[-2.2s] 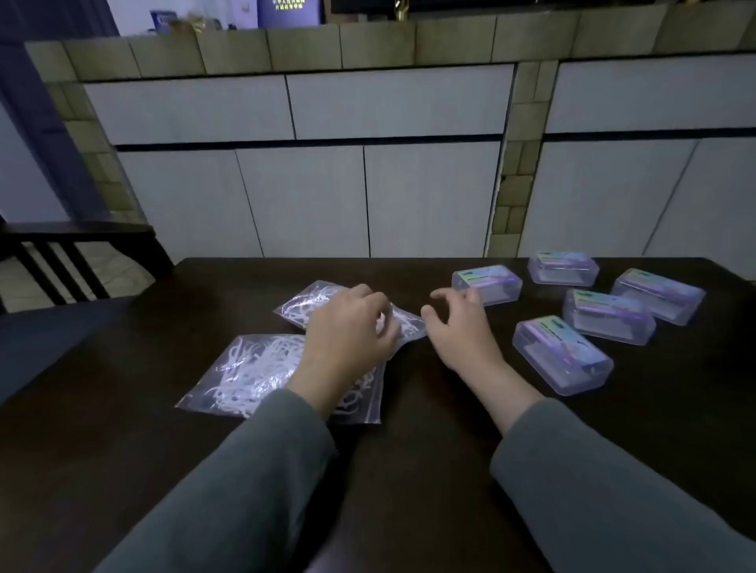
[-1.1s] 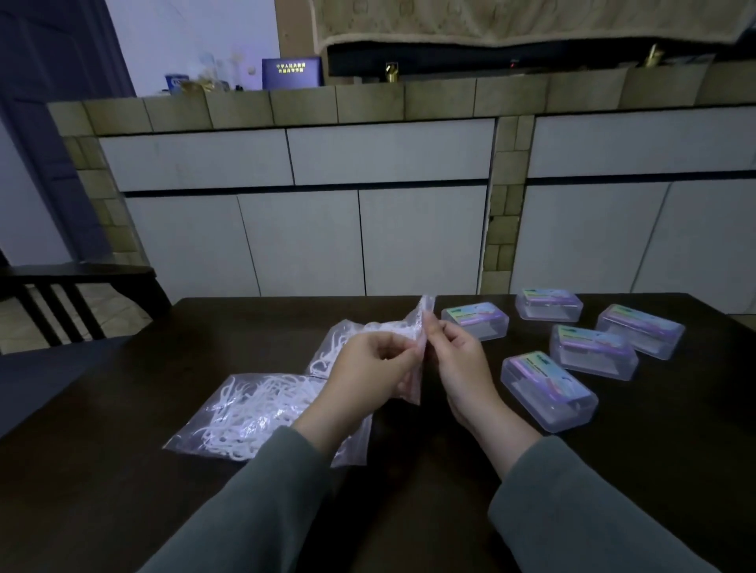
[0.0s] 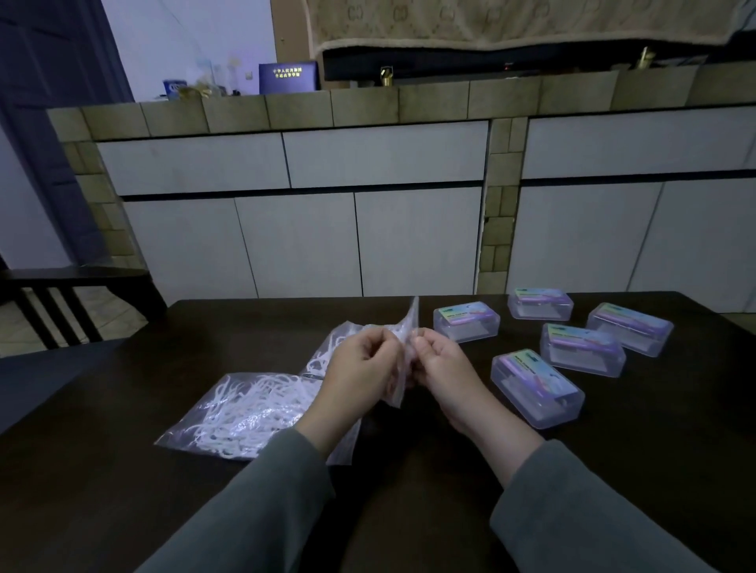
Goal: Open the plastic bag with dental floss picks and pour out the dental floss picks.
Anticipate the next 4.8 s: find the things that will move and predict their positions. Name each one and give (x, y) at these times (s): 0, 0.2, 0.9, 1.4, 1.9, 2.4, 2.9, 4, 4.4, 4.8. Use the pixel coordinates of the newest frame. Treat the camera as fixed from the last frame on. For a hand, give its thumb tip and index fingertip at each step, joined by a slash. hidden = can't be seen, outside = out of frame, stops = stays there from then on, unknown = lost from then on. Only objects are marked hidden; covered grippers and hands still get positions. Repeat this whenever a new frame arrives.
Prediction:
clear plastic zip bag: (366, 343) (380, 340) (390, 360) (380, 360) (361, 360) (355, 367) (337, 351) (317, 383) (315, 385) (310, 386)
heap of white floss picks: (335, 348) (378, 345) (383, 360) (375, 359) (358, 360) (351, 368) (335, 352) (322, 390) (329, 394) (314, 393)
left hand: (388, 342)/(397, 362) (355, 317)/(363, 332) (364, 317)/(361, 327) (341, 329)/(323, 325) (308, 349)/(303, 357) (305, 305)/(300, 328) (292, 259)/(280, 278) (282, 321)/(266, 325) (267, 317)/(253, 321) (268, 322)/(253, 325)
right hand: (413, 337)/(394, 343) (426, 325)/(414, 338) (429, 339)/(443, 337) (405, 339)/(414, 357) (418, 339)/(414, 343) (416, 333)/(413, 339) (409, 348)/(402, 353) (349, 393)/(367, 381) (383, 383)/(382, 370) (359, 399)/(368, 378)

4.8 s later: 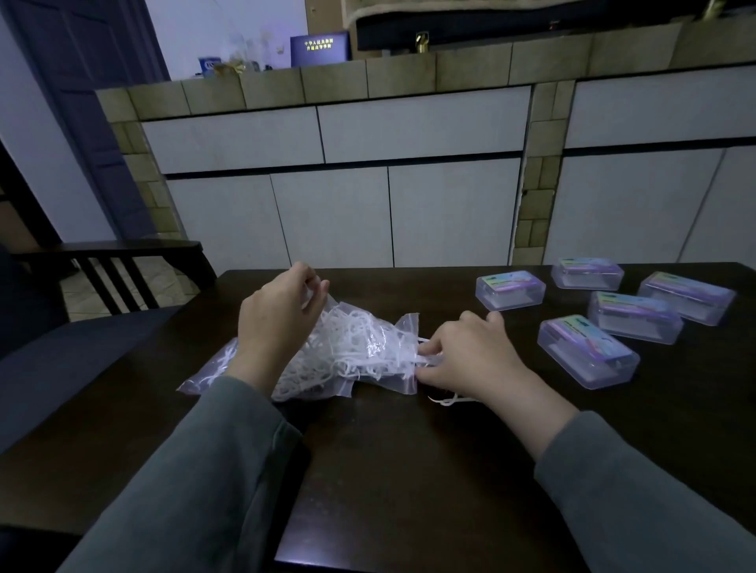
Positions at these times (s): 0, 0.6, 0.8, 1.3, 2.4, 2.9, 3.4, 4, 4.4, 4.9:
clear plastic zip bag: (361, 345) (362, 349) (351, 347) (337, 318) (330, 341) (328, 346) (325, 346) (322, 340) (326, 312) (331, 296)
heap of white floss picks: (366, 351) (365, 353) (347, 352) (335, 324) (366, 364) (357, 370) (362, 375) (418, 392) (430, 390) (430, 390)
left hand: (323, 284)/(309, 286) (314, 304)/(308, 312) (303, 301)/(297, 308) (282, 242)/(274, 253) (280, 270)/(273, 279) (290, 277)/(282, 285) (282, 277)/(274, 283) (273, 270)/(266, 278) (281, 223)/(271, 239) (273, 194)/(264, 210)
right hand: (409, 357)/(416, 339) (402, 336)/(418, 344) (386, 336)/(399, 346) (385, 326)/(391, 343) (408, 360)/(407, 326) (374, 366)/(381, 336) (372, 367)/(383, 355) (396, 338)/(393, 345) (389, 315)/(392, 328) (424, 287)/(409, 296)

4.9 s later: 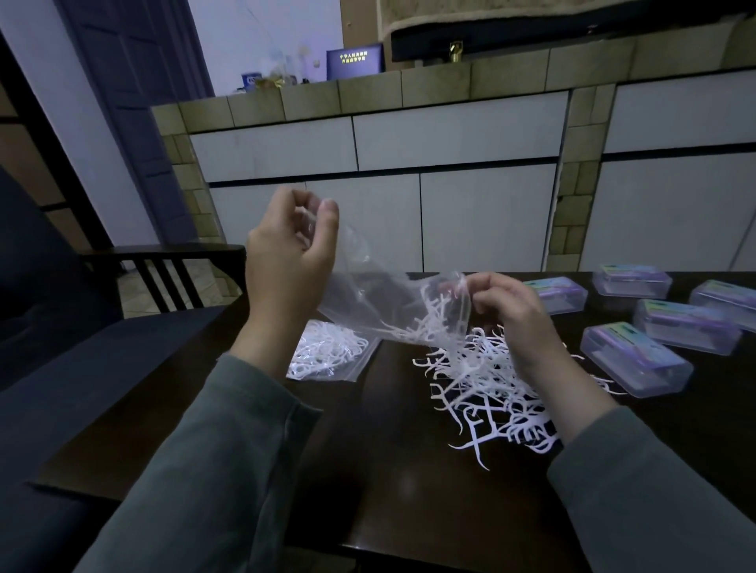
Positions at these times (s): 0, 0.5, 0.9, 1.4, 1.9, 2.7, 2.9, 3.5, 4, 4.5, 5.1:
clear plastic zip bag: (380, 297) (362, 348) (354, 347) (354, 350) (351, 351) (356, 350) (359, 342) (391, 310) (404, 312) (370, 331) (348, 409)
left hand: (331, 200)/(322, 215) (342, 268)/(332, 277) (317, 268)/(308, 277) (324, 275)/(314, 279) (320, 276)/(310, 280) (315, 280)/(306, 285) (313, 270)/(305, 278) (342, 267)/(342, 295) (338, 265)/(342, 286) (309, 276)/(305, 290) (340, 416)/(332, 397)
right hand: (468, 289)/(454, 298) (380, 382)/(400, 352) (432, 357)/(429, 338) (389, 374)/(410, 376) (397, 370)/(397, 346) (473, 338)/(476, 343) (450, 335)/(440, 322) (456, 296)/(459, 279) (477, 268)/(467, 282) (430, 295)/(437, 312) (342, 432)/(338, 388)

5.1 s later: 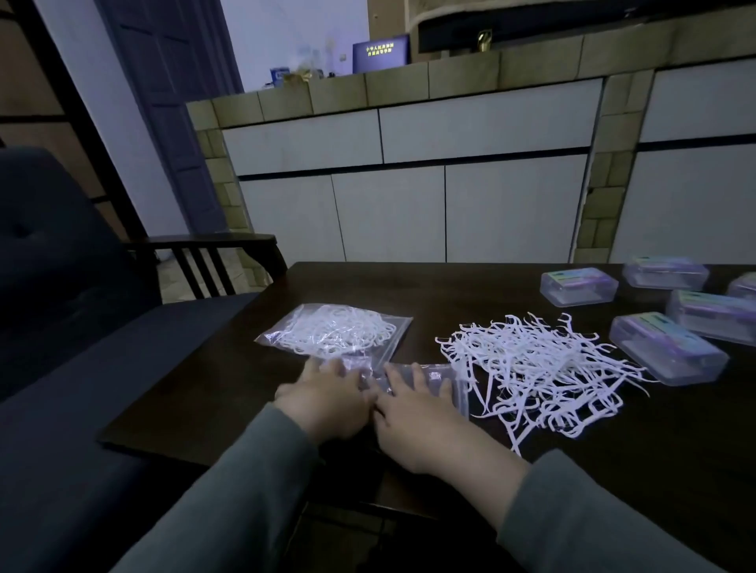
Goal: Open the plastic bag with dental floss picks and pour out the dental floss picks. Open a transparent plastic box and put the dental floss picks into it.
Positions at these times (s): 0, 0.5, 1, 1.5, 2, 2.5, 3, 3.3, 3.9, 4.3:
clear plastic zip bag: (378, 388) (340, 417) (341, 399) (369, 378) stops
clear plastic box with labeled lid: (669, 348) (669, 348) (669, 348) (669, 348) (664, 339) (673, 343) (675, 343) (678, 345) (686, 351) (684, 343)
left hand: (370, 394)/(362, 377) (335, 415)/(319, 387) (332, 383)/(312, 371) (438, 321)/(434, 310) (589, 321)/(603, 300) (636, 348)/(664, 311) (682, 363)/(664, 330) (695, 357)/(682, 319) (706, 339)/(675, 335) (694, 312)/(665, 314)
right hand: (373, 408)/(368, 368) (337, 437)/(339, 396) (360, 396)/(390, 379) (434, 337)/(431, 325) (628, 316)/(649, 290) (666, 362)/(675, 336) (685, 372)/(674, 324) (688, 374)/(675, 330) (692, 374)/(680, 337) (689, 370)/(687, 334)

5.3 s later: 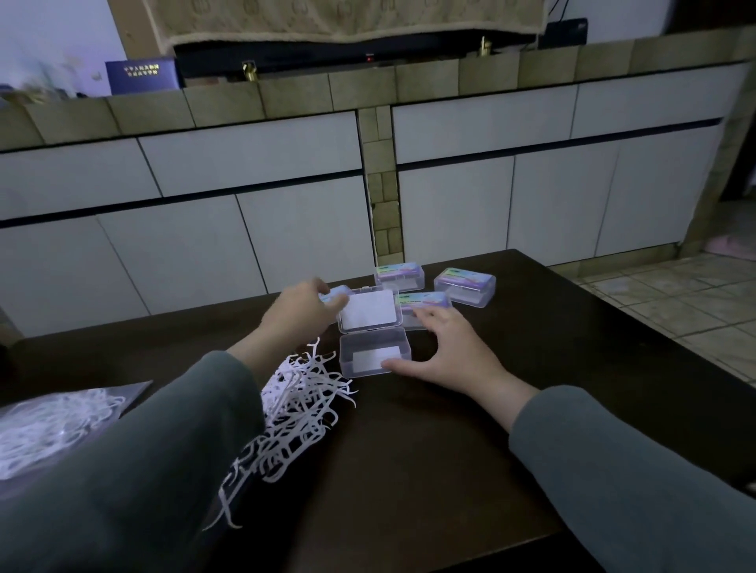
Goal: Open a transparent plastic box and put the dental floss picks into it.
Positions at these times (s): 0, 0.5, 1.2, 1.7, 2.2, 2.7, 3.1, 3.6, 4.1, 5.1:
small bunch of white floss picks: hidden hidden hidden hidden (228, 348) (303, 302) (366, 316) (362, 345) (374, 354) (374, 354)
small bunch of white floss picks: hidden hidden hidden hidden (199, 363) (234, 315) (332, 273) (332, 302) (334, 308) (373, 352)
left hand: (347, 292)/(329, 291) (267, 390)/(262, 370) (236, 413)/(228, 386) (228, 384)/(232, 365) (216, 363)/(213, 359) (238, 319)/(239, 317) (335, 279)/(336, 284) (339, 306)/(340, 313) (338, 307)/(340, 313) (388, 344)/(385, 336)
right hand: (384, 360)/(408, 301) (287, 395)/(284, 375) (258, 420)/(251, 391) (262, 388)/(265, 382) (253, 336)/(252, 339) (331, 287)/(328, 277) (370, 306)/(371, 299) (365, 344)/(364, 338) (379, 359)/(386, 315) (383, 369)/(385, 319)

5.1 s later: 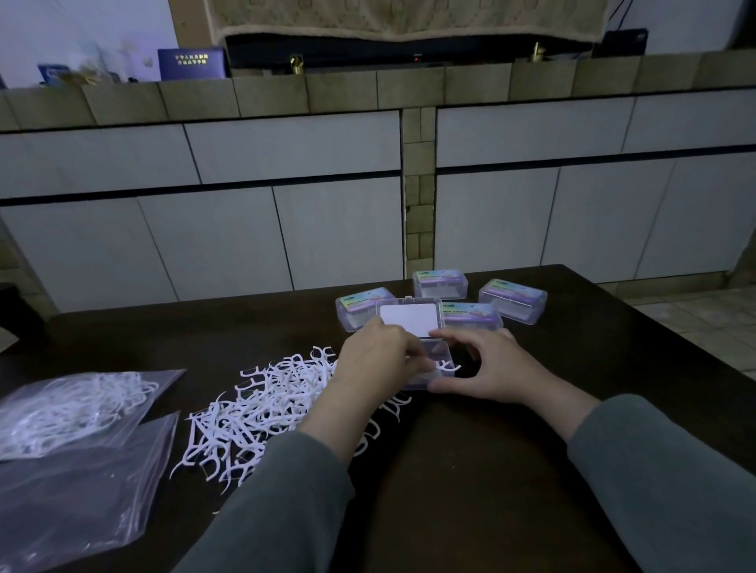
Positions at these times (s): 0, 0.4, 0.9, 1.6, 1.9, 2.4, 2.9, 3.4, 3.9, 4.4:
left hand: (434, 355)/(430, 346) (410, 354)/(394, 376) (423, 354)/(431, 369) (404, 346)/(398, 367) (409, 347)/(404, 372) (412, 352)/(411, 365) (389, 337)/(382, 352) (220, 424)/(194, 429) (235, 443)/(186, 444) (196, 441)/(249, 397)
right hand: (429, 382)/(429, 328) (429, 381)/(430, 326) (429, 379)/(430, 328) (429, 381)/(431, 324) (429, 379)/(431, 326) (428, 378)/(431, 324) (412, 376)/(417, 313) (301, 399)/(294, 363) (300, 414)/(289, 369) (306, 401)/(306, 386)

